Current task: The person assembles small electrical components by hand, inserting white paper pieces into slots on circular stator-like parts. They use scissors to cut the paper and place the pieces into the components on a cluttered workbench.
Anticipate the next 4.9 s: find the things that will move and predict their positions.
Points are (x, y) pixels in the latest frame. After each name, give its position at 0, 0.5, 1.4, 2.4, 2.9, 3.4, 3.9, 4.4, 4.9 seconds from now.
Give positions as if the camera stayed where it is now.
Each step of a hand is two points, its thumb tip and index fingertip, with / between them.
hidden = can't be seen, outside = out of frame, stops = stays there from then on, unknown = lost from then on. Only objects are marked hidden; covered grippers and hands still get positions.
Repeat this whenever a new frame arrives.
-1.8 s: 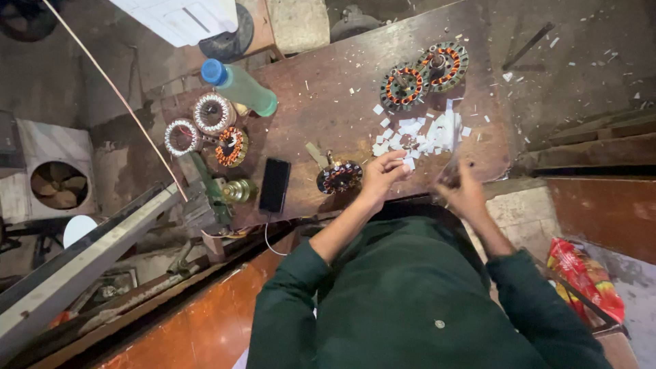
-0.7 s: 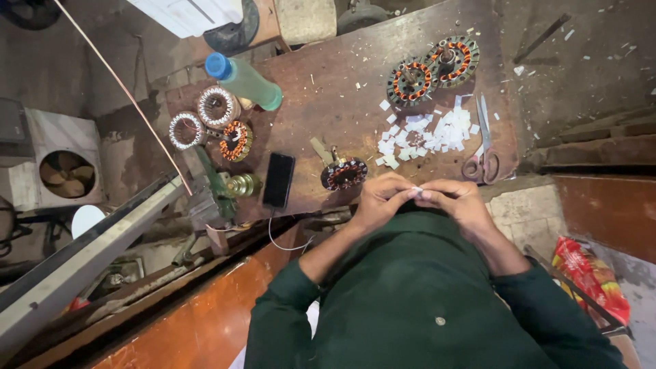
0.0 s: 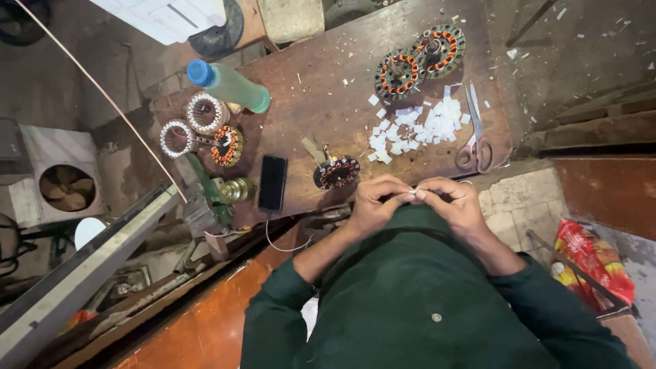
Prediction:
scissors with reddish handles: (476, 136) (476, 136) (476, 136) (419, 186) (421, 185) (476, 138) stops
small white paper piece: (413, 192) (414, 187) (416, 179) (403, 149) (407, 156) (405, 171) (399, 171) (394, 171) (381, 180)
left hand: (409, 196)/(410, 191) (409, 189)/(412, 186) (410, 174)/(409, 176) (395, 154)/(397, 144) (403, 160)/(406, 151) (406, 173)/(409, 160) (393, 173)/(394, 165) (385, 173)/(390, 169) (375, 183)/(375, 176)
right hand: (422, 195)/(418, 192) (423, 192)/(417, 188) (422, 179)/(422, 177) (417, 213)/(418, 167) (410, 220)/(422, 162) (468, 156)/(480, 134) (406, 171)/(402, 170) (402, 175)/(398, 171) (388, 183)/(384, 178)

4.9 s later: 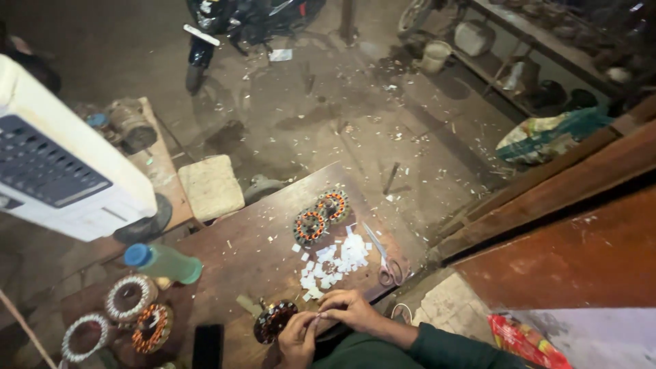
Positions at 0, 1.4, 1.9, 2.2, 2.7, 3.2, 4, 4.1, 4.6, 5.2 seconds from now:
small white paper piece: (319, 315) (311, 318) (313, 309) (314, 307) (317, 329) (313, 316) (320, 284) (314, 283) (309, 297) (305, 303)
left hand: (315, 319)/(314, 313) (305, 325)/(305, 319) (310, 311)/(312, 309) (308, 308)/(308, 307) (300, 304)/(305, 306) (311, 310)/(310, 311) (311, 290)/(310, 289) (313, 297)/(310, 295) (303, 320)/(301, 311) (299, 320)/(296, 316)
right hand: (325, 314)/(321, 311) (319, 320)/(314, 317) (319, 308)/(316, 309) (319, 314)/(320, 310) (321, 323)/(323, 320) (321, 314)/(317, 315) (311, 289)/(310, 287) (306, 289)/(305, 287) (304, 299)/(300, 297) (310, 302)/(303, 301)

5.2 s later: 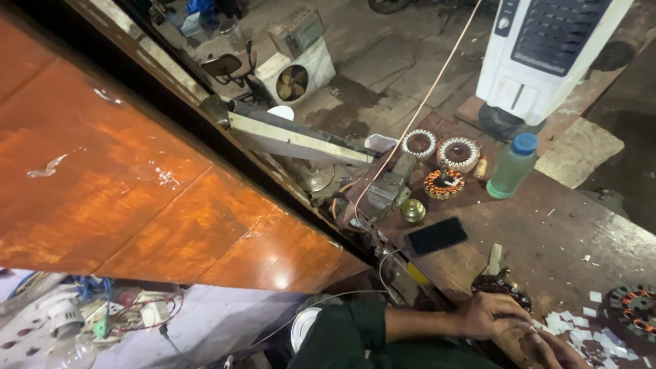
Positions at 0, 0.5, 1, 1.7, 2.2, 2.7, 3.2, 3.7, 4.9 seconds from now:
dark copper-wound stator with shaft: (500, 291) (500, 291) (500, 291) (500, 291) (514, 302) (517, 303) (516, 322) (519, 327) (516, 301)
small white paper piece: (535, 326) (539, 330) (534, 326) (527, 319) (527, 294) (527, 297) (536, 317) hidden hidden
pile of white paper pieces: (584, 336) (584, 336) (584, 336) (584, 336) (584, 336) (584, 336) (584, 336) (584, 336) (603, 361)
left hand: (523, 326)/(524, 321) (528, 329)/(531, 327) (522, 333)/(531, 323) (476, 279)/(478, 267) (515, 294)/(524, 292) (515, 294)/(524, 294) (509, 327)/(526, 312) (509, 327)/(523, 320) (509, 290)/(514, 283)
right hand: (532, 329)/(525, 318) (542, 323)/(538, 327) (540, 324)/(541, 322) (528, 326)/(531, 324) (525, 301)/(531, 299) (524, 303)/(532, 297) (528, 339)/(541, 320) (523, 336)/(536, 323) (606, 346)/(625, 352)

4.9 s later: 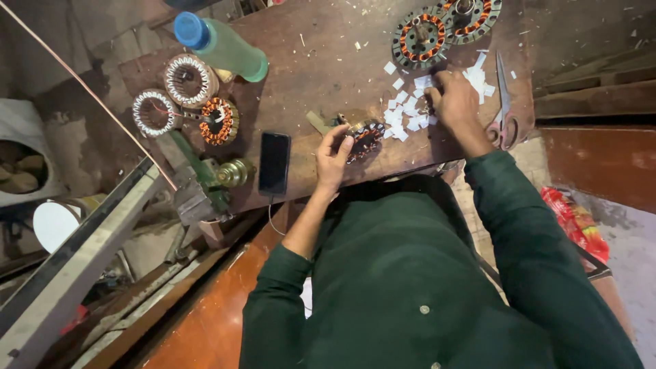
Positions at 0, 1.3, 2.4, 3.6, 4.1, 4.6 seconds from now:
dark copper-wound stator with shaft: (362, 136) (350, 144) stops
clear plastic jar: hidden hidden (315, 196) (352, 251) (299, 110) (304, 97)
yellow jar lid: (305, 190) (305, 190) (305, 190) (362, 241) (298, 74) (307, 67)
pile of white paper pieces: (436, 100) (426, 97) (420, 97) stops
left hand: (350, 139)/(347, 127) (326, 190)/(321, 177) (407, 303)/(401, 303) (374, 310)/(367, 308) (322, 190)/(291, 184) (338, 101)/(260, 70)
right hand: (427, 90)/(438, 79) (410, 142)/(399, 121) (458, 156)/(446, 147) (379, 253)/(341, 246) (290, 111)/(280, 44) (297, 102)/(291, 55)

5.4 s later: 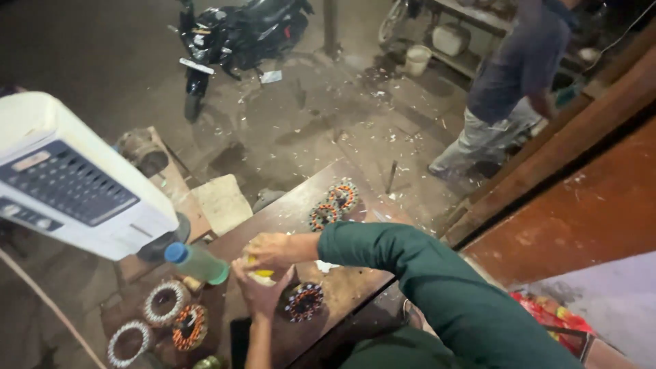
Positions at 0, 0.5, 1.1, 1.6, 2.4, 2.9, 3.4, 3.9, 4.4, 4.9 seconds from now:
scissors with reddish handles: (395, 237) (395, 237) (395, 237) (395, 237) (395, 237) (395, 237) (390, 228) (399, 232) (372, 272) (375, 272)
clear plastic jar: (263, 277) (274, 259) (287, 257) (282, 264) (264, 259) stops
yellow jar lid: (262, 269) (340, 256) (361, 259) stops
small bunch of white paper slips: hidden hidden hidden hidden (357, 246) (359, 265) (362, 257) stops
left hand: (288, 273)/(235, 262) (297, 267)/(254, 247) (310, 270)/(278, 242) (319, 262)/(279, 239) (278, 261)/(228, 248) (332, 284)/(316, 273) (357, 266)/(353, 257) (354, 268)/(351, 261) (354, 263)/(354, 258) (358, 264)/(358, 259)
right hand: (268, 284)/(237, 267) (341, 278)/(343, 256) (301, 262)/(287, 256) (292, 249)/(292, 249) (356, 247)/(354, 242) (364, 251)/(357, 246) (389, 248)/(387, 236) (402, 252)/(398, 226) (383, 295)/(367, 263) (384, 300)/(371, 262)

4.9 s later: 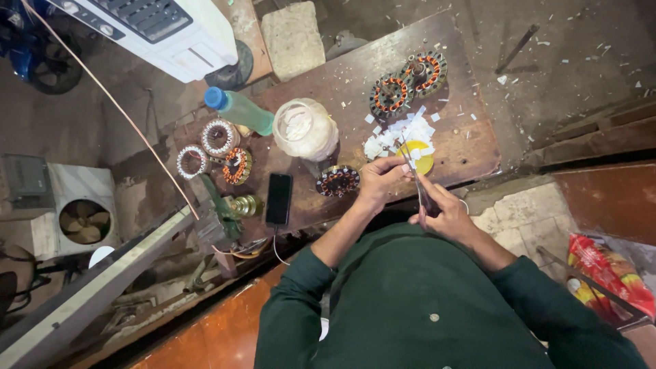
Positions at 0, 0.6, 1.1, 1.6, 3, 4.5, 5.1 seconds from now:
scissors with reddish handles: (418, 187) (465, 153) hidden hidden hidden (451, 157) (451, 157)
dark copper-wound stator with shaft: (337, 180) (337, 180) (337, 180) (341, 181) (351, 172) (365, 156) (332, 106)
small white paper piece: (411, 164) (412, 191) hidden hidden hidden hidden hidden
left hand: (405, 168)/(407, 161) (411, 191)/(414, 184) (384, 188)/(386, 184) (335, 180)/(326, 175) (342, 154)/(346, 147) (349, 210)/(335, 196) (333, 228)/(325, 220)
right hand: (417, 214)/(419, 172) (465, 181)/(473, 173) (381, 152)/(391, 136) (358, 154)/(361, 144) (349, 165)/(347, 158) (365, 138)/(371, 137) (326, 100)/(327, 89)

